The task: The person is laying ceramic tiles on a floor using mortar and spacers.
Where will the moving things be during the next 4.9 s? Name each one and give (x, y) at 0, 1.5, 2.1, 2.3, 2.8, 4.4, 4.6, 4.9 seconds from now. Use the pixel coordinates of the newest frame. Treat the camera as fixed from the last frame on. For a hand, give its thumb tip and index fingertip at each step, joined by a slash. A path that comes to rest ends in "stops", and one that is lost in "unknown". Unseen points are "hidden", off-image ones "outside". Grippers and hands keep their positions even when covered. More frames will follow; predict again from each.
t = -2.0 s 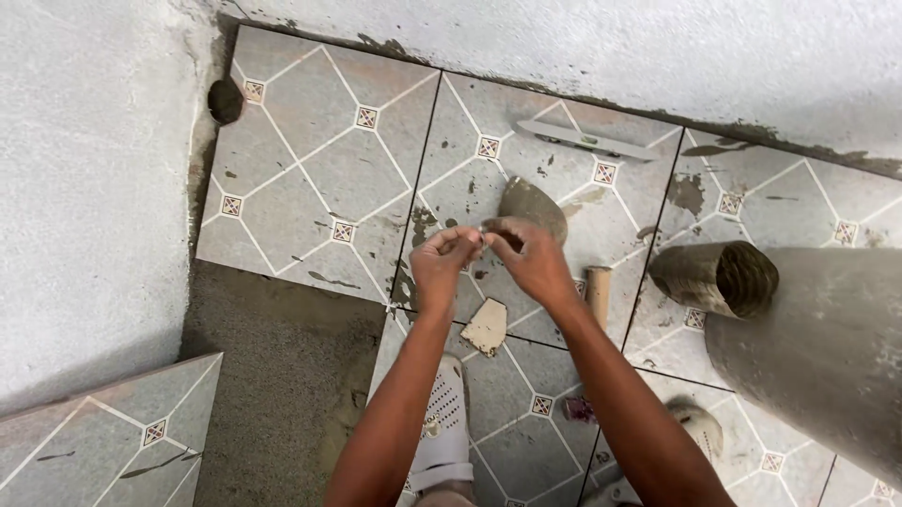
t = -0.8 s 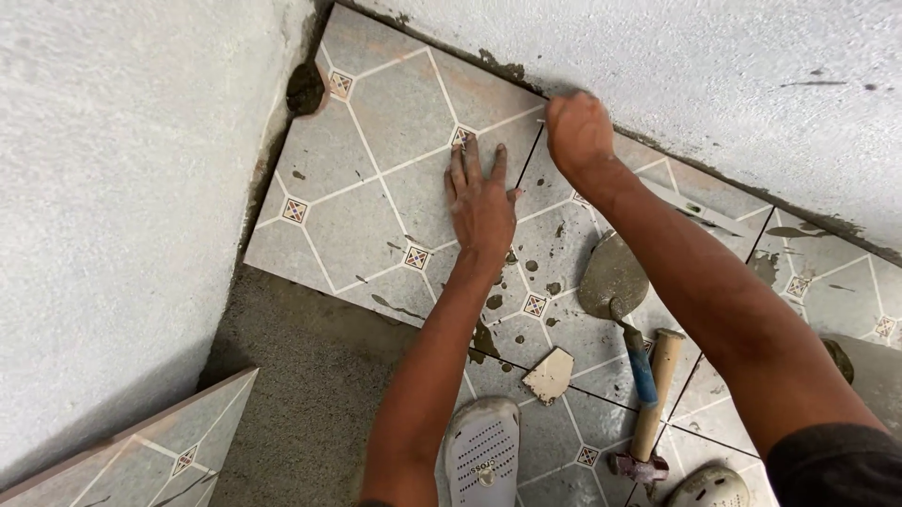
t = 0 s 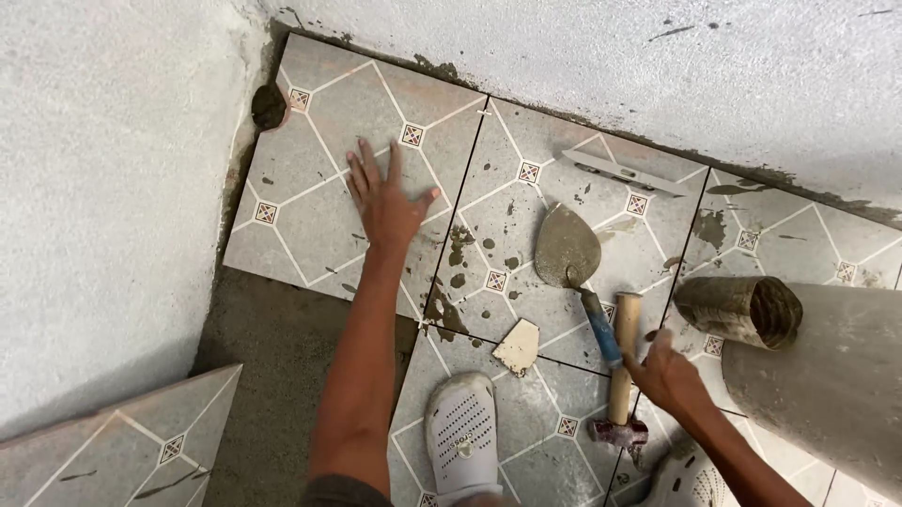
hammer with wooden handle and purple head: (622, 383) (574, 264) (295, 172) (302, 178) (295, 168) hidden hidden (305, 202)
left hand: (441, 190)/(398, 140) (502, 283)/(438, 240) (417, 325)/(357, 261) (412, 326)/(362, 262) (410, 324)/(357, 260) (415, 321)/(364, 263) (413, 322)/(360, 263) (411, 317)/(357, 258)
right hand: (625, 344)/(653, 335) (559, 283)/(558, 257) (270, 193)/(244, 162) (274, 194)/(253, 165) (253, 159)/(284, 159) unknown

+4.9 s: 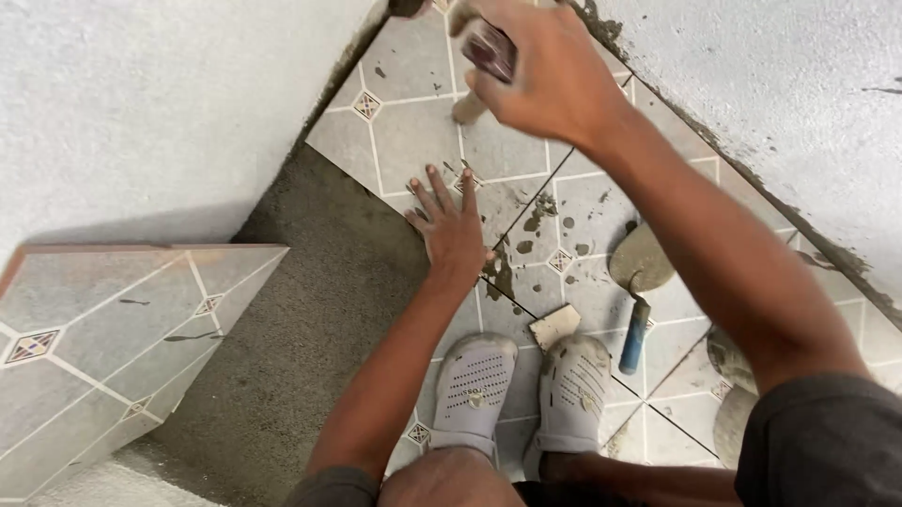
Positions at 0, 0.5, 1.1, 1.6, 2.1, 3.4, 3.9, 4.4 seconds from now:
hammer with wooden handle and purple head: (482, 73) (431, 36) (334, 23) outside hidden (446, 71) hidden hidden
left hand: (492, 250)/(461, 164) (489, 239)/(462, 153) (489, 245)/(463, 160) (479, 241)/(459, 162) (476, 240)/(456, 163) (483, 245)/(460, 159) (484, 235)/(461, 151) (479, 248)/(451, 169)
right hand: (475, 72)/(466, 26) (422, 47)/(442, 12) (342, 46)/(318, 4) outside unknown

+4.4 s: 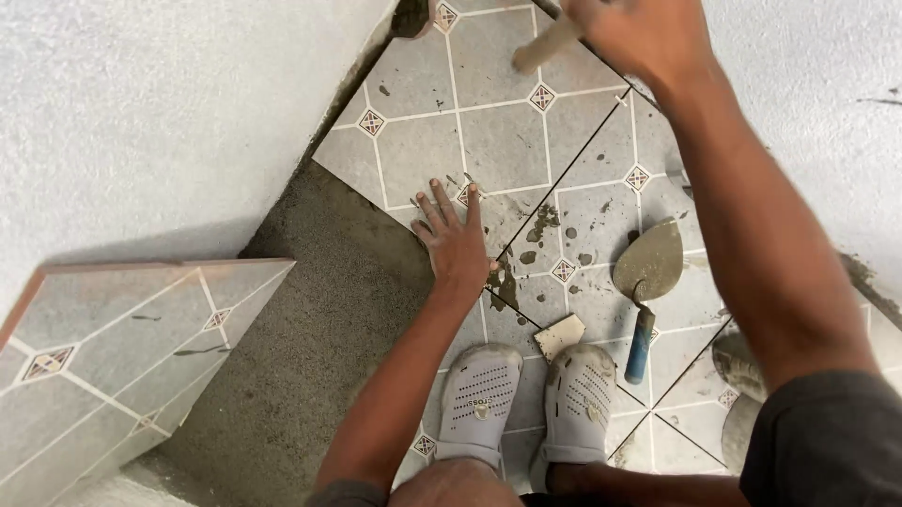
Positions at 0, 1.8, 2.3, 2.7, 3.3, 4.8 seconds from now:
hammer with wooden handle and purple head: hidden (466, 23) (410, 7) outside (472, 18) (854, 116)
small broken tile piece: (560, 335) (560, 335) (560, 335) (560, 335) (560, 335) (587, 213)
left hand: (494, 257)/(468, 178) (489, 264)/(464, 184) (480, 262)/(460, 180) (478, 262)/(456, 182) (481, 259)/(459, 180) (567, 246)/(569, 214)

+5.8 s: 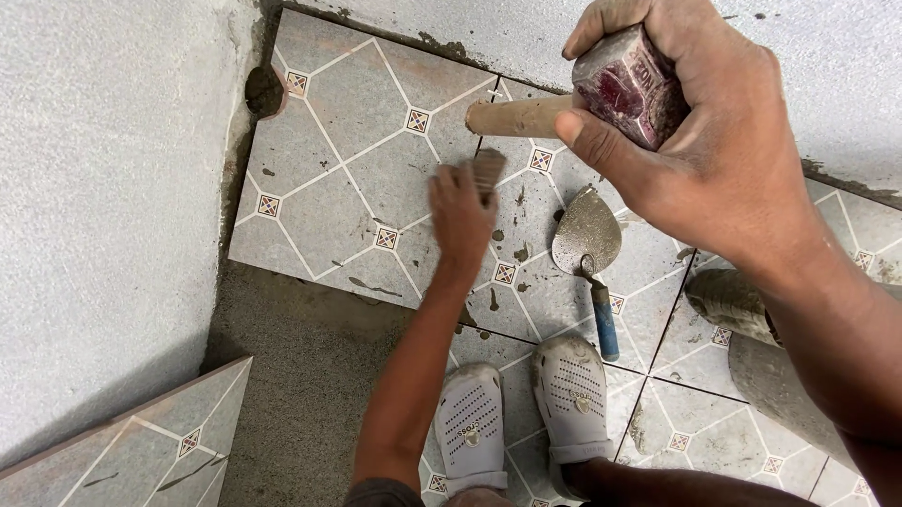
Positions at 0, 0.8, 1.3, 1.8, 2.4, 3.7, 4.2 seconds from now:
hammer with wooden handle and purple head: (575, 113) (568, 115) (423, 78) (406, 119) (283, 271) (273, 140) (273, 204)
small broken tile piece: (486, 172) (532, 191) (491, 218) stops
left hand: (502, 197)/(469, 166) (543, 215)/(507, 182) (488, 249)/(465, 213) (469, 296)/(453, 255) (454, 365)/(427, 326) (457, 381)/(422, 344) (452, 375)/(420, 338)
right hand: (553, 123)/(590, 54) (549, 123)/(567, 60) (411, 85)/(424, 61) (390, 131)/(399, 97) (276, 281)/(256, 252) (239, 109)/(278, 123) (270, 212)/(256, 174)

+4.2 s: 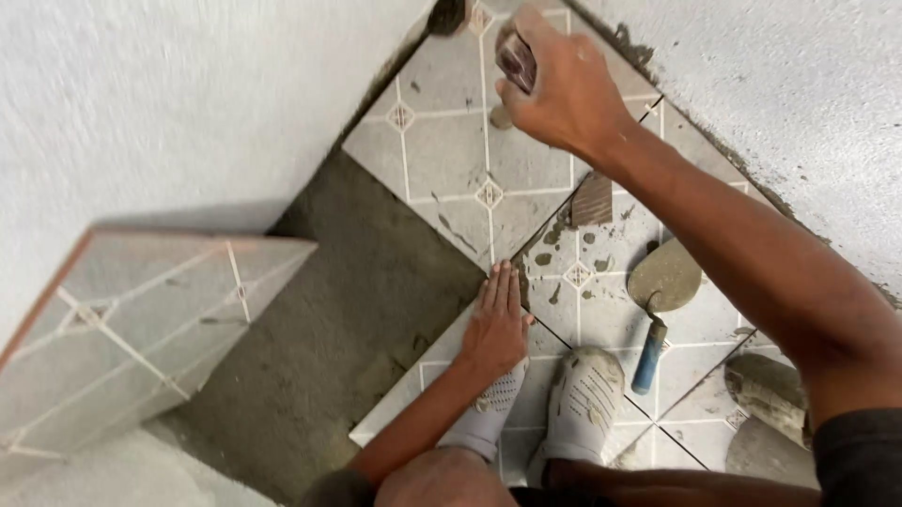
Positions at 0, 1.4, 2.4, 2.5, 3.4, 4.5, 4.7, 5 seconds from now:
hammer with wooden handle and purple head: (512, 79) (503, 180) (795, 92) (803, 81) outside outside (901, 74) (888, 67)
small broken tile piece: (592, 201) (592, 201) (616, 170) (617, 206) (567, 83) (657, 148) (565, 102) (654, 228)
left hand: (532, 317)/(511, 273) (521, 318)/(510, 274) (624, 215)/(632, 167) (616, 232)/(632, 200) (553, 136)/(583, 79) (608, 184)/(653, 151) (543, 148)/(566, 90) (602, 249)/(646, 225)
right hand: (505, 84)/(515, 41) (491, 191)/(499, 150) (826, 71)/(803, 132) (843, 64)/(828, 106) outside (886, 52)/outside (893, 63)/outside (867, 60)/outside

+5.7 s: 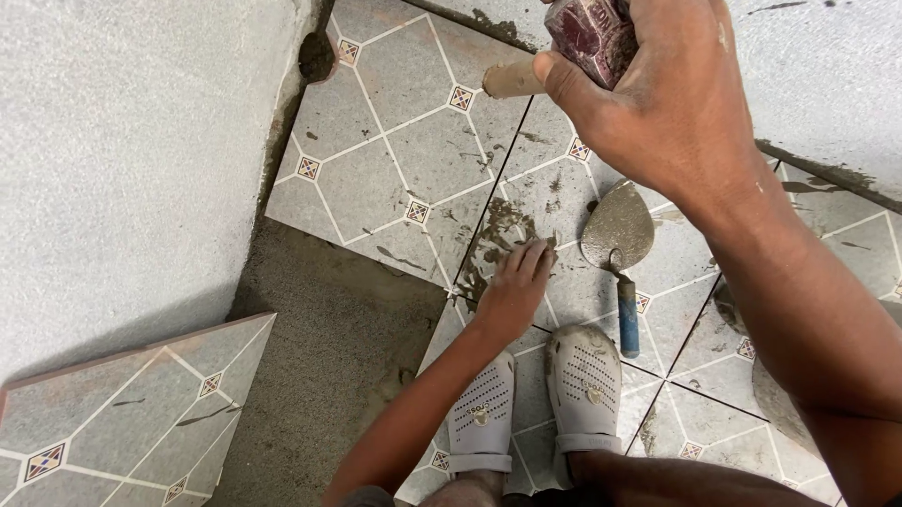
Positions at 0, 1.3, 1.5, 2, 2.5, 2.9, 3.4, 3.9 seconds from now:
hammer with wooden handle and purple head: (552, 63) (530, 141) (533, 166) (560, 151) (571, 190) stops
small broken tile piece: (540, 253) (573, 281) stops
left hand: (512, 281)/(544, 244) (561, 259)/(536, 191) (439, 163)/(399, 125) (456, 115)/(441, 69) (393, 232)/(381, 212) (416, 307)/(411, 291) (509, 377)/(489, 409) (504, 504)/(507, 478)
right hand: (552, 72)/(591, 23) (545, 214)/(536, 187) (545, 225)/(535, 210) (573, 223)/(540, 206) (412, 59)/(383, 86) (344, 99)/(320, 141) (315, 222)/(332, 245) (406, 409)/(410, 324)

